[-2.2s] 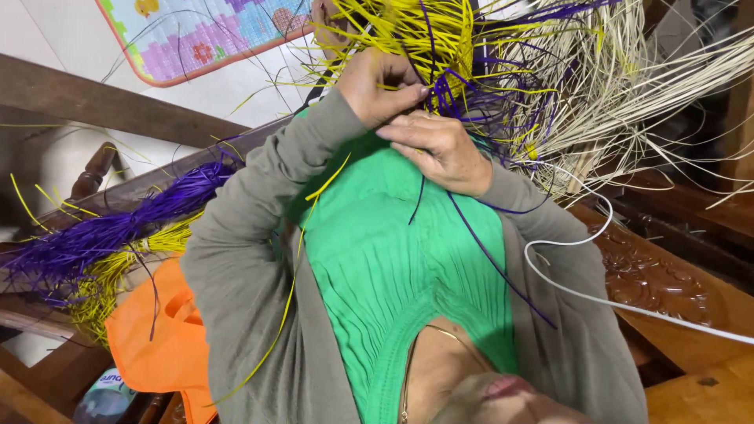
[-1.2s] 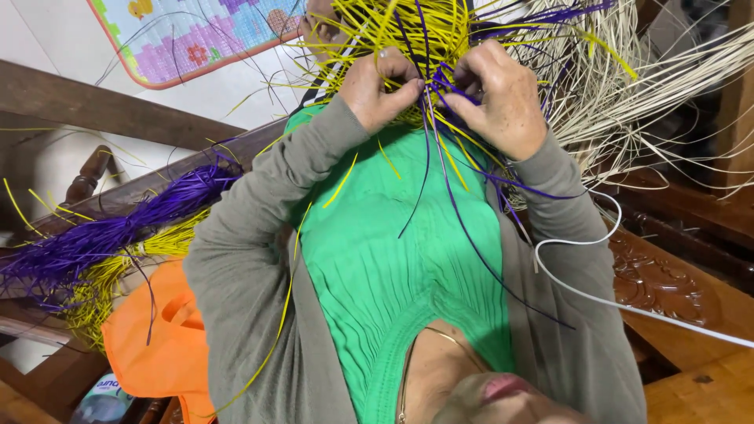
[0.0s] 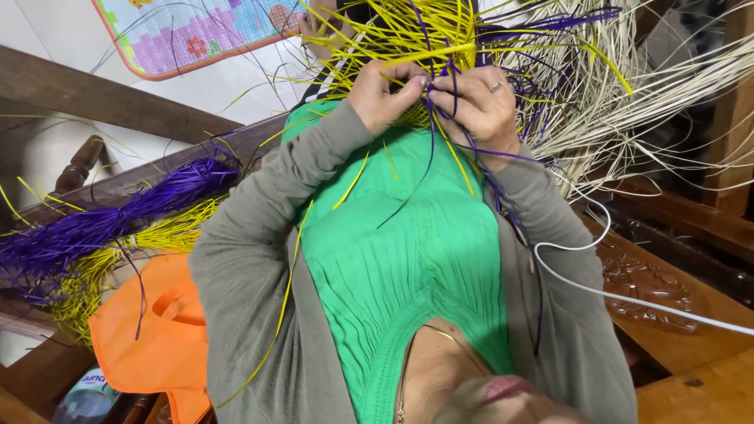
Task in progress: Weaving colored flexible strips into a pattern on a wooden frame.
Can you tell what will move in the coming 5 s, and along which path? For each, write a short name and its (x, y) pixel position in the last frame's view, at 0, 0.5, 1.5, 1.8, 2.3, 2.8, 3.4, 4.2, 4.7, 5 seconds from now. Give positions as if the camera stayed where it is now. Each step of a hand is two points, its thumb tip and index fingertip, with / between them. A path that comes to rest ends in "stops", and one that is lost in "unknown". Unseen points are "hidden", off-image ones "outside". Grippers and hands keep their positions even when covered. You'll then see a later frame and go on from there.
yellow and purple woven piece: (429, 61) (433, 63) (435, 56) (436, 59) (435, 57) (433, 48) (431, 47) (444, 48) (445, 58) (450, 61)
left hand: (424, 78)/(421, 93) (431, 94)/(429, 95) (429, 79)/(430, 85) (437, 86)/(433, 90) (430, 76)/(422, 79) (436, 77)/(428, 73) (437, 79)/(439, 64) (437, 75)/(422, 87) (436, 97)/(425, 99) (430, 87)/(414, 93)
right hand: (432, 104)/(433, 94) (442, 87)/(440, 82) (440, 99)/(438, 88) (450, 82)/(450, 78) (751, 231)/outside (446, 78)/(446, 63) (448, 67)/(442, 62) (491, 88)/(465, 98) (401, 159)/(378, 141) (401, 160)/(374, 140)

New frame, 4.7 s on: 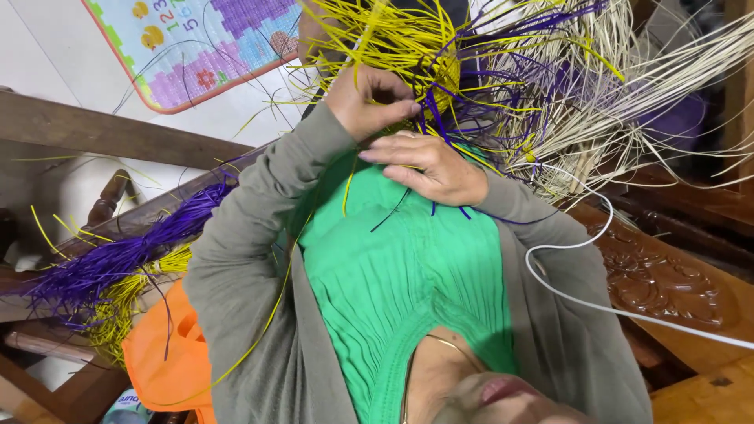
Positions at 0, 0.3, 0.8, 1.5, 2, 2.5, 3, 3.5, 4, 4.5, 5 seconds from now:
left hand: (419, 108)/(409, 111) (413, 99)/(398, 106) (409, 98)/(403, 103) (417, 96)/(406, 109) (418, 99)/(414, 101) (422, 88)/(416, 97) (415, 97)/(404, 106) (419, 92)/(410, 93) (420, 94)/(421, 93) (414, 89)/(416, 88) (413, 89)/(415, 88)
right hand: (387, 172)/(364, 156) (386, 174)/(360, 156) (437, 98)/(448, 90) (423, 104)/(423, 90) (431, 91)/(429, 84) (431, 112)/(425, 101) (425, 94)/(430, 86) (426, 86)/(426, 76) (431, 91)/(431, 86) (434, 78)/(427, 73) (439, 85)/(438, 79)

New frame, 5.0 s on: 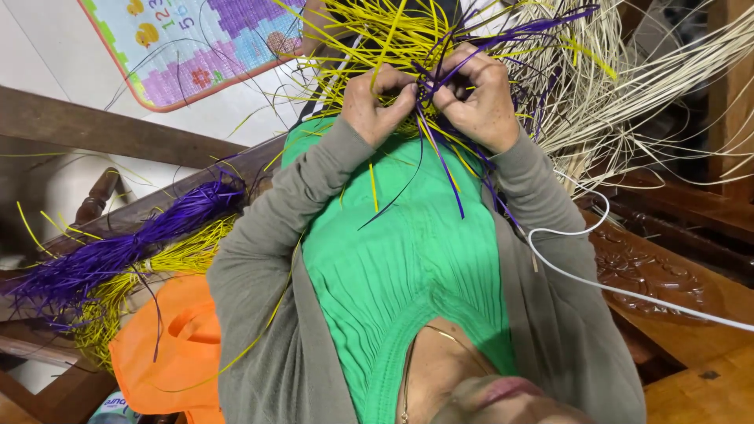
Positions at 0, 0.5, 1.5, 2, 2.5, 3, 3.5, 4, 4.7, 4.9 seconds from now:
left hand: (414, 87)/(415, 87) (416, 91)/(406, 100) (410, 88)/(406, 92) (416, 75)/(404, 85) (414, 85)/(409, 88) (419, 79)/(409, 78) (423, 87)/(413, 98) (430, 94)/(412, 89) (408, 78)/(408, 84) (411, 81)/(412, 85)
right hand: (439, 84)/(438, 78) (421, 76)/(423, 68) (432, 62)/(444, 64) (735, 297)/(707, 310) (427, 57)/(425, 56) (438, 63)/(440, 62) (373, 149)/(388, 141) (354, 158)/(356, 149) (437, 91)/(444, 84) (419, 99)/(435, 80)

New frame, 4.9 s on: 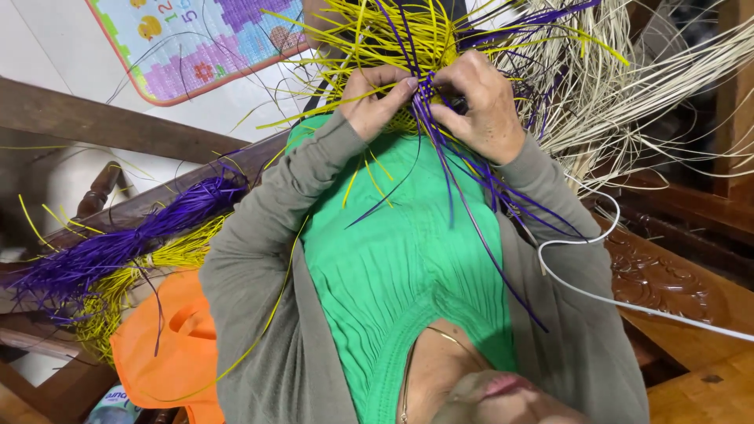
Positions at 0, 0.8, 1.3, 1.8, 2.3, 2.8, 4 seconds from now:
right hand: (423, 101)/(439, 82) (429, 99)/(443, 66) (433, 96)/(452, 50) (427, 71)/(437, 75) (430, 82)/(424, 82) (424, 72)/(421, 64) (617, 235)/(522, 173)

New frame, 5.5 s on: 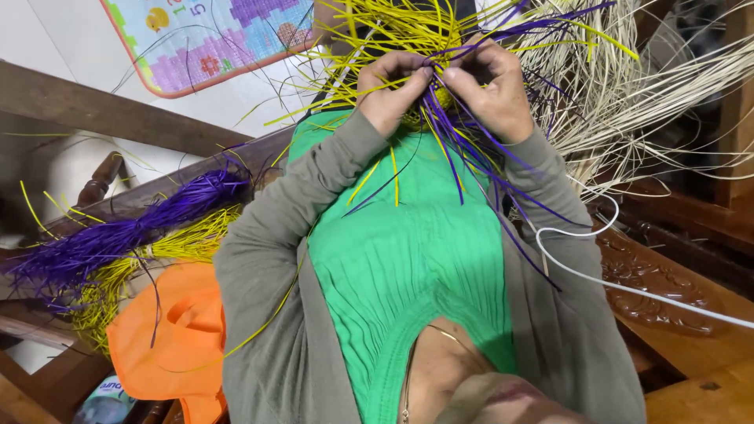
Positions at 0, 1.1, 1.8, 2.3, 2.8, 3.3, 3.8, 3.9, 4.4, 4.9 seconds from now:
left hand: (429, 71)/(426, 65) (438, 83)/(424, 75) (422, 73)/(415, 89) (425, 78)/(428, 84) (428, 76)/(428, 85) (430, 82)/(422, 90) (434, 72)/(429, 79) (441, 81)/(431, 91) (444, 67)/(435, 82) (423, 46)/(412, 63)
right hand: (446, 69)/(451, 69) (371, 146)/(369, 142) (428, 80)/(427, 70) (434, 67)/(438, 65) (441, 83)/(437, 82) (434, 66)/(452, 67) (447, 81)/(441, 77) (450, 63)/(443, 61) (421, 124)/(452, 83) (509, 106)/(496, 95)

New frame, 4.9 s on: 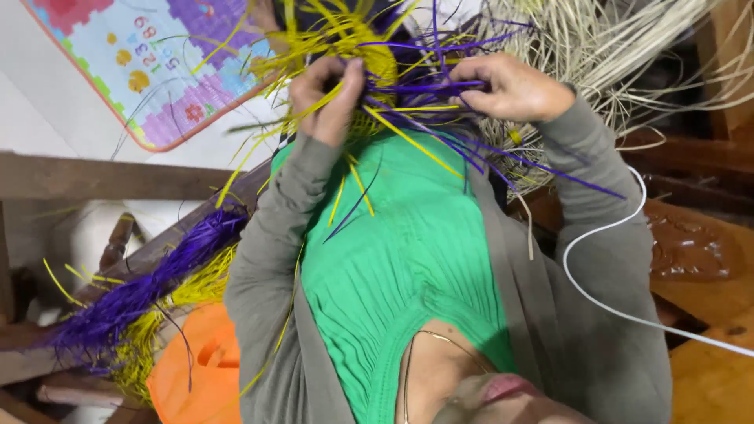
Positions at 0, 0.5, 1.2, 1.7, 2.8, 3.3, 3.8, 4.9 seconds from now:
yellow and purple woven piece: (359, 75) (341, 83) (343, 79) (353, 75) (347, 79) (346, 93) (336, 97) (353, 95)
single purple strip: (454, 86) (600, 103) (600, 99) (483, 104) stops
left hand: (357, 63)/(352, 81) (325, 78)/(321, 103) (345, 83)/(341, 91) (368, 81)/(355, 73) (358, 89)/(364, 76) (321, 70)/(345, 74) (155, 252)/(157, 210) (343, 100)/(340, 106)
right hand: (459, 99)/(445, 91) (537, 70)/(529, 66) (645, 20)/outside (371, 84)/(357, 69) (379, 107)/(394, 98) (361, 97)/(355, 77) (354, 90)/(342, 71) (364, 120)/(380, 114)

